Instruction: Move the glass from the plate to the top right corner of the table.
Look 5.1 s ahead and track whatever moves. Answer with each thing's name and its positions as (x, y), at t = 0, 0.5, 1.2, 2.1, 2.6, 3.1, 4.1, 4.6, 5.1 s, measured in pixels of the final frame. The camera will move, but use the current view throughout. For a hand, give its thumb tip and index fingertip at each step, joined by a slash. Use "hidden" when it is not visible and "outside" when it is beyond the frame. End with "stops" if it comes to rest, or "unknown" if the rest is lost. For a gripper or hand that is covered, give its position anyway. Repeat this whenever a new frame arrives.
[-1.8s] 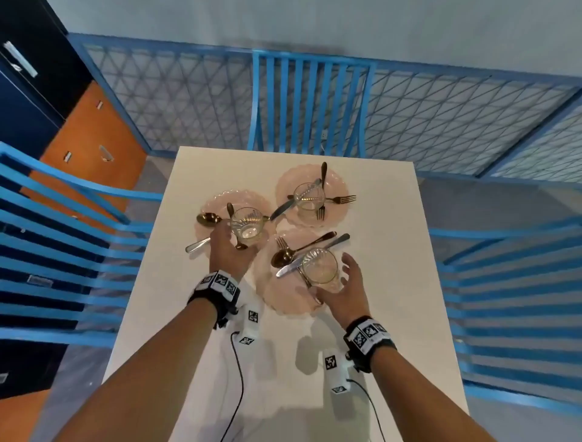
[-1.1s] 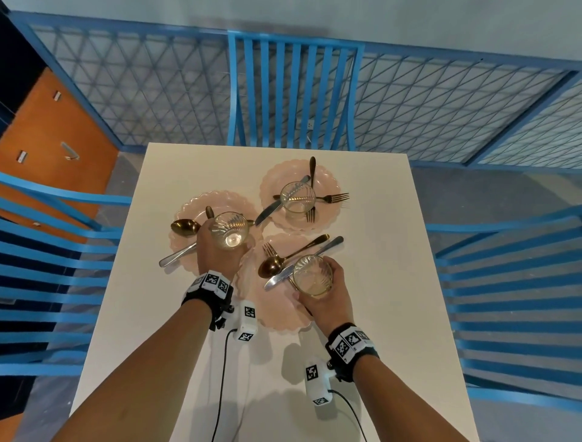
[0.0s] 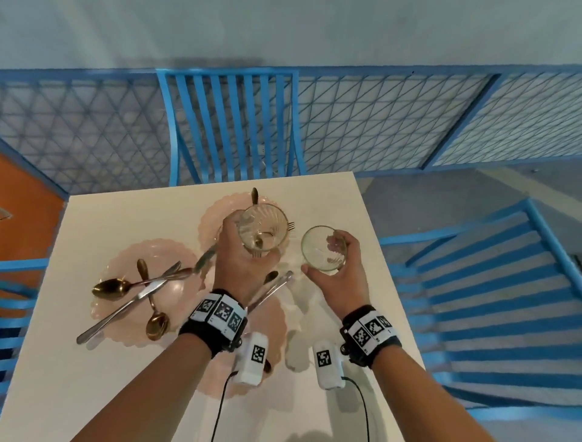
clear ribbed glass: (263, 229) (308, 190) (303, 181) (311, 181) stops
clear ribbed glass: (324, 248) (344, 188) (336, 177) (342, 178) stops
clear ribbed glass: (237, 237) (237, 237) (237, 237) (237, 237) hidden hidden hidden hidden (329, 204)
left hand: (281, 250)/(250, 217) (323, 204)/(301, 186) (318, 190)/(295, 180) unknown
right hand: (303, 269)/(333, 236) (330, 203)/(354, 180) (327, 189)/(349, 168) unknown

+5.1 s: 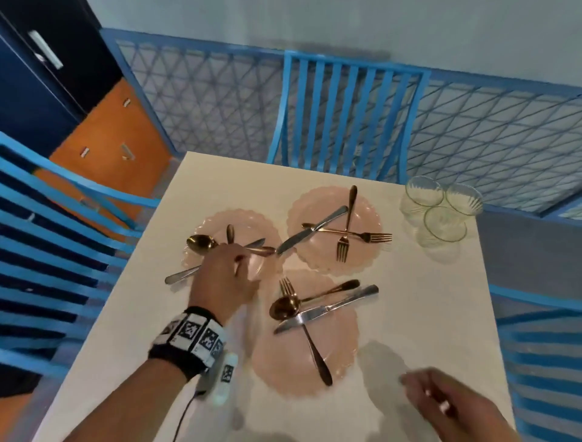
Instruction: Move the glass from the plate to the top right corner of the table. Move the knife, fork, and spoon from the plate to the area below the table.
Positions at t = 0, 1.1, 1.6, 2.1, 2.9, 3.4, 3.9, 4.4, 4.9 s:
silver table knife: (205, 265) (177, 272) (275, 273) (263, 298) (274, 312) (231, 370) hidden hidden hidden
silver table knife: (312, 230) (302, 213) (281, 283) (269, 295) (280, 316) (230, 377) hidden hidden hidden
silver table knife: (327, 309) (327, 309) (327, 309) (323, 312) (284, 337) (228, 383) hidden hidden hidden

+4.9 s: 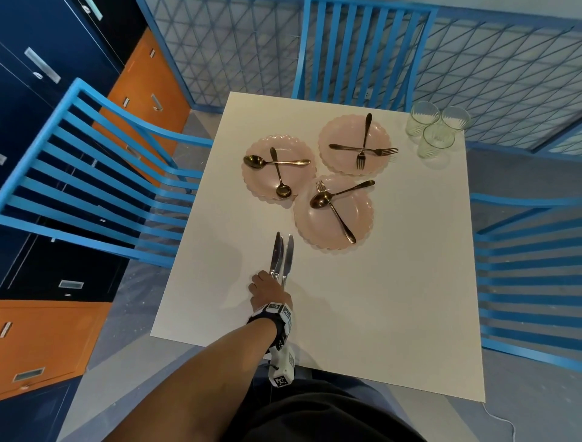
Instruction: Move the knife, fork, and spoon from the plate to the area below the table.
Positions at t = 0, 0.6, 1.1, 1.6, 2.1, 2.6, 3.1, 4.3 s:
gold spoon: (279, 172) (279, 172) (279, 172) (282, 174) (282, 173) (255, 169) (251, 165) hidden
gold spoon: (341, 193) (341, 193) (341, 192) (342, 190) (291, 165) (258, 170) (252, 166) hidden

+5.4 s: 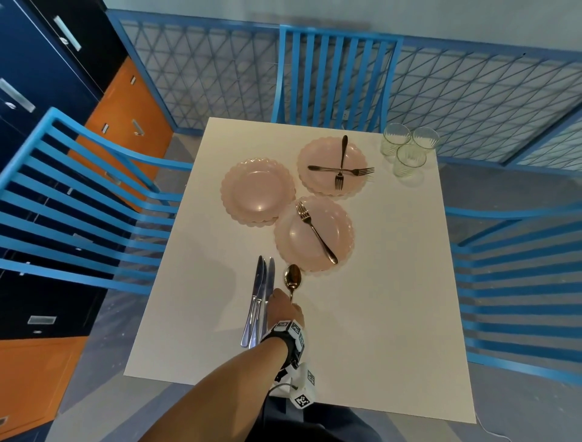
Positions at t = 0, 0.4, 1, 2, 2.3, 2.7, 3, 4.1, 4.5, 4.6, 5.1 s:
gold fork: (316, 232) (316, 232) (314, 231) (296, 163) (314, 170) (302, 166) (300, 167) (321, 191) hidden hidden hidden
gold fork: (341, 170) (341, 170) (342, 169) (327, 168) (317, 181) (304, 180) (299, 181) (320, 201) hidden hidden hidden
gold fork: (342, 162) (342, 162) (342, 162) (342, 162) (342, 162) (342, 164) (341, 170) (320, 203) hidden hidden hidden

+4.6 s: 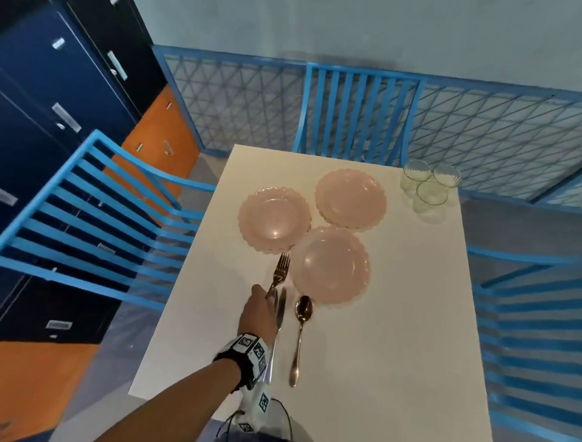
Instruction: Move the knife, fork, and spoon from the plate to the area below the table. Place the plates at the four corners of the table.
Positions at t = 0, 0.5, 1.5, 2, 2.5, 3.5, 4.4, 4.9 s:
pink scalloped plate: (275, 220) (275, 220) (275, 220) (275, 220) (272, 219) (278, 205) (289, 216) (338, 256)
pink scalloped plate: (329, 265) (329, 265) (329, 265) (329, 265) (330, 266) (279, 201) (291, 213) (341, 253)
pink scalloped plate: (351, 199) (351, 199) (351, 199) (351, 199) (351, 199) (349, 200) (379, 194) (366, 251)

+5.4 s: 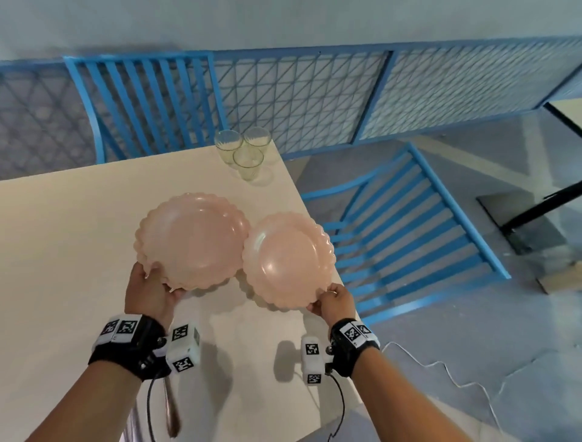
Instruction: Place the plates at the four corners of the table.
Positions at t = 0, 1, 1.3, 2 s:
pink scalloped plate: (193, 243) (198, 246) (172, 248) (38, 271)
pink scalloped plate: (194, 240) (201, 241) (176, 243) (156, 189)
pink scalloped plate: (288, 260) (292, 278) (294, 283) (294, 283)
left hand: (161, 264)/(158, 246) (167, 267)/(165, 249) (138, 271)/(134, 256) (12, 304)/(12, 292)
right hand: (320, 294)/(319, 293) (325, 306)/(334, 312) (236, 254)/(242, 256) (188, 210)/(184, 218)

